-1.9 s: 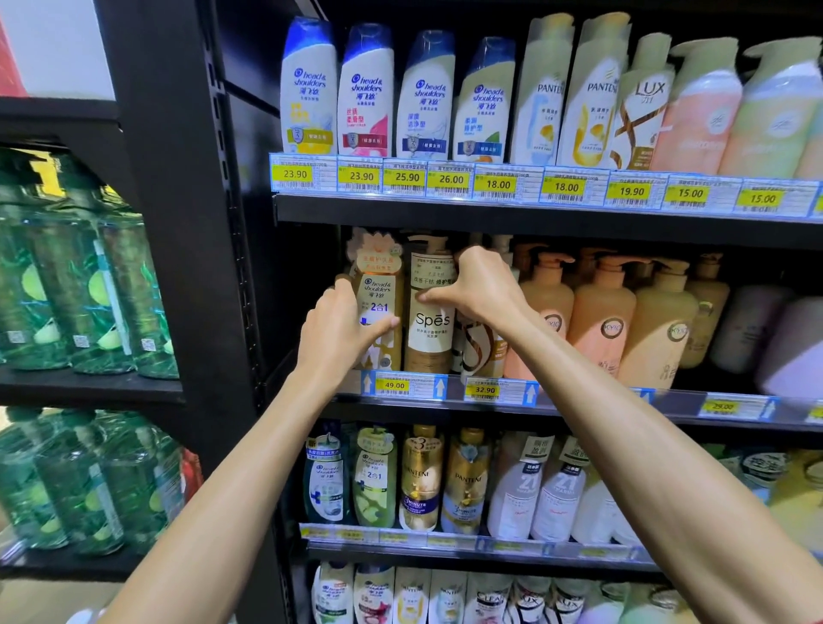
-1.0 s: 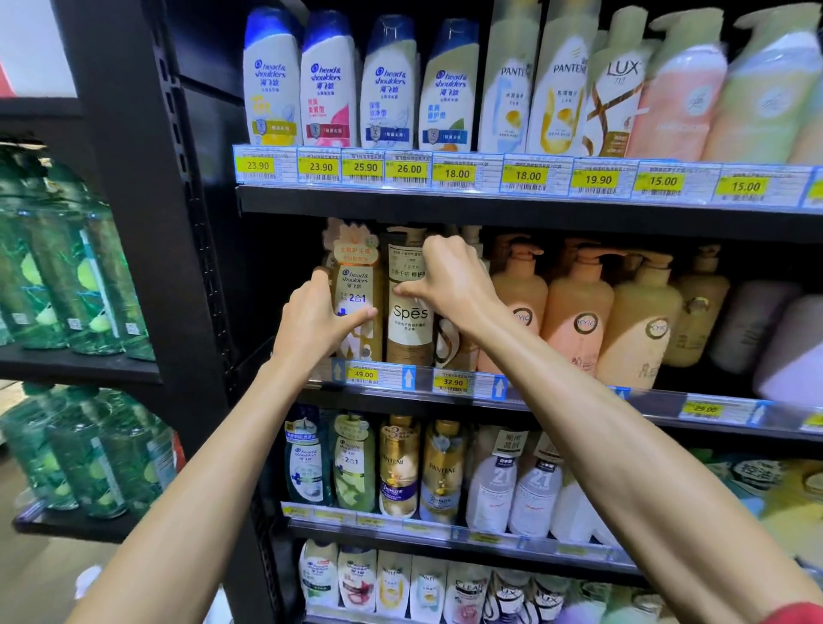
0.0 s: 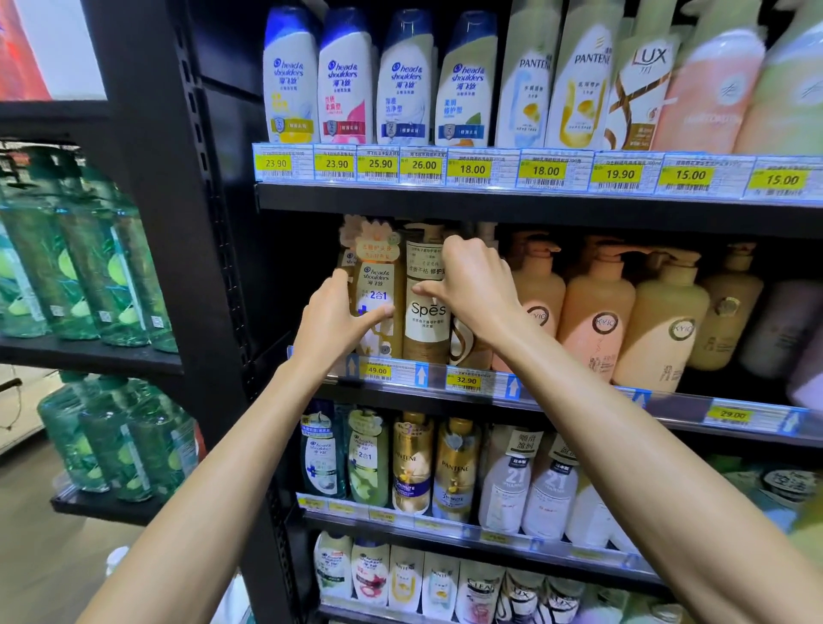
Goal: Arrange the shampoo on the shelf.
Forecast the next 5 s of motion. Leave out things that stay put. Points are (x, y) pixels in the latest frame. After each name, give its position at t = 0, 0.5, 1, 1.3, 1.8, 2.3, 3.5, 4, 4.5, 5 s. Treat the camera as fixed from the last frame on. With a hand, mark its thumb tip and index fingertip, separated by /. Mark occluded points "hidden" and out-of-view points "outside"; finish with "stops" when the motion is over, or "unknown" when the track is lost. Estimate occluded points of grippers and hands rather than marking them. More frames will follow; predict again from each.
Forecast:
left hand: (391, 305)/(356, 292) (375, 313)/(331, 280) (386, 320)/(337, 325) (387, 322)/(358, 335) (390, 320)/(364, 339) (389, 321)/(364, 341) (374, 320)/(355, 295) (357, 303)/(343, 253) (341, 217)/(324, 174) (307, 132)/(292, 92)
right hand: (413, 285)/(448, 267) (405, 271)/(430, 230) (368, 279)/(405, 247) (371, 279)/(409, 256) (375, 277)/(412, 258) (375, 276)/(409, 257) (403, 279)/(423, 237) (418, 313)/(430, 258) (442, 267)/(454, 221) (414, 172)/(431, 125)

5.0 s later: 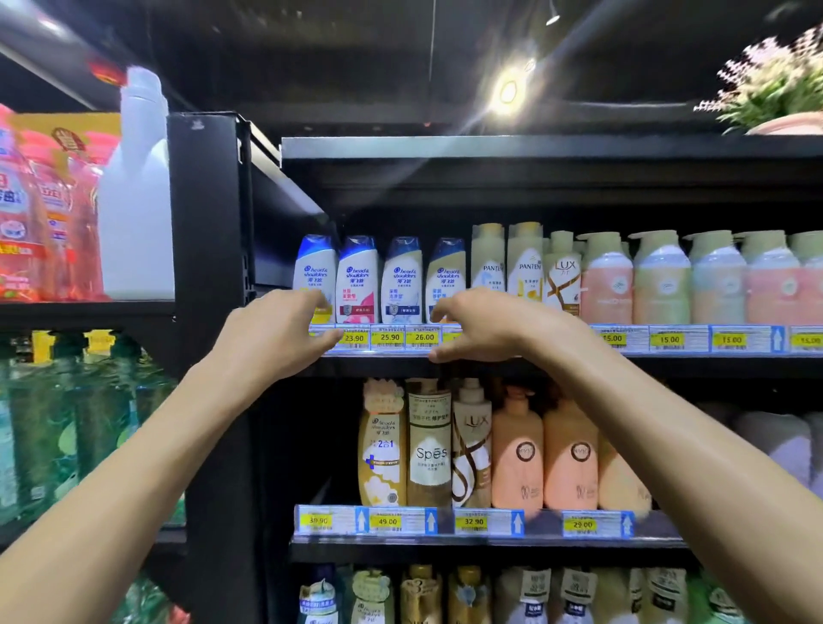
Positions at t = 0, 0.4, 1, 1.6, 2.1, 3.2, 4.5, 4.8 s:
yellow-label Head & Shoulders bottle: (315, 275) (315, 275) (317, 280) (314, 280) (317, 281) (339, 267) stops
pink-label Head & Shoulders bottle: (356, 280) (356, 280) (355, 280) (353, 281) (356, 282) (356, 299) (361, 282) (362, 281)
left hand: (342, 325)/(327, 295) (323, 298)/(328, 228) (318, 303)/(313, 232) (319, 307)/(314, 237) (319, 306)/(315, 238) (394, 297)/(387, 229) (367, 303)/(366, 227) (375, 297)/(368, 220)
right hand: (426, 350)/(430, 313) (389, 271)/(391, 241) (346, 283)/(364, 233) (350, 296)/(364, 232) (353, 297)/(364, 230) (429, 275)/(437, 222) (398, 295)/(408, 233) (416, 281)/(427, 217)

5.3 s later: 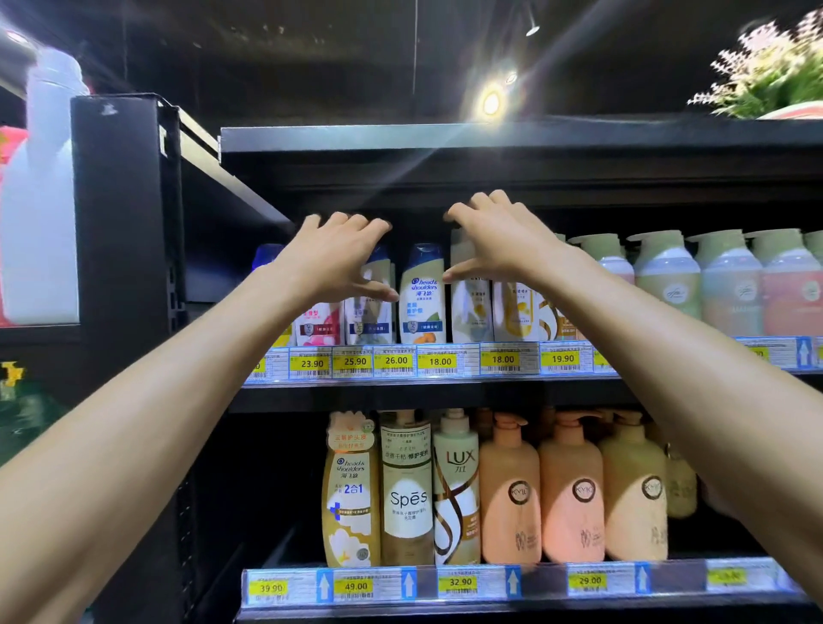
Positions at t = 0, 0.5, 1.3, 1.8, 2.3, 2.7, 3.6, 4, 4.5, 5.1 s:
Pantene bottle with blue label: (471, 299) (477, 285) (474, 285) (473, 284) (464, 284) (457, 286) stops
Pantene bottle with yellow label: (514, 304) (514, 304) (514, 304) (514, 304) (514, 304) (514, 304) (514, 304) (514, 304) (514, 304) (520, 282)
small white LUX bottle: (556, 316) (556, 316) (556, 316) (556, 316) (556, 316) (556, 316) (556, 316) (556, 316) (586, 288) (593, 285)
left hand: (397, 295)/(386, 220) (436, 307)/(424, 233) (438, 303)/(436, 238) (441, 279)/(441, 247) (432, 278)/(436, 247) (430, 279)/(413, 251) (431, 278)/(420, 230) (467, 257)/(458, 212) (530, 257)/(517, 209) (527, 263)/(516, 230)
right hand: (442, 277)/(450, 216) (459, 293)/(466, 218) (454, 262)/(459, 240) (457, 256)/(462, 243) (448, 254)/(455, 244) (442, 257)/(453, 248) (442, 254)/(466, 233) (511, 257)/(524, 219) (541, 279)/(542, 237) (542, 278)/(530, 235)

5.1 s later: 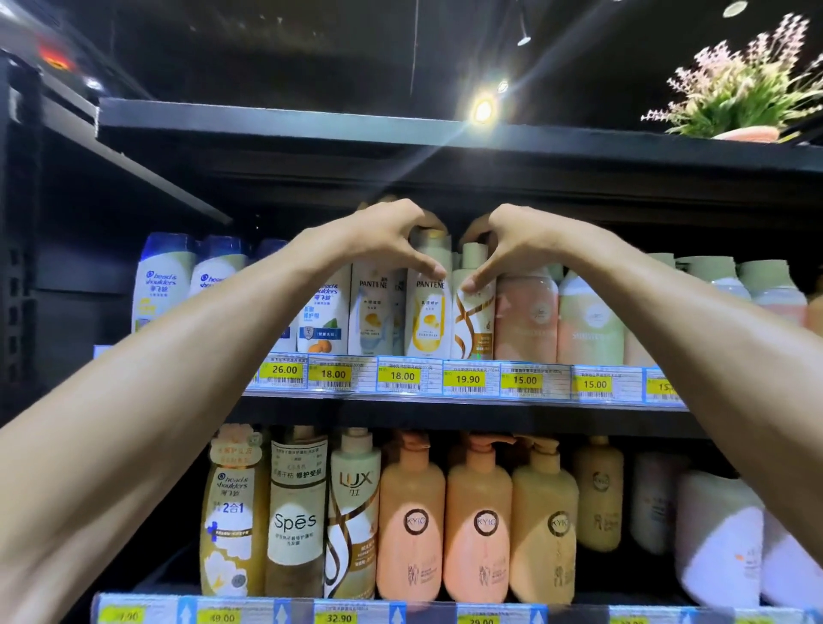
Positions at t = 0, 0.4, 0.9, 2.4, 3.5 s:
pink-label Head & Shoulders bottle: (217, 268) (217, 268) (217, 268) (217, 268) (215, 291)
small white LUX bottle: (473, 302) (467, 302) (458, 304) (458, 302) (449, 301)
left hand: (444, 273)/(441, 237) (437, 271)/(439, 238) (426, 256)/(432, 240) (347, 218)/(339, 185) (216, 323)/(152, 295)
right hand: (458, 291)/(459, 244) (457, 288)/(456, 248) (450, 288)/(447, 255) (441, 269)/(458, 229) (421, 325)/(479, 307)

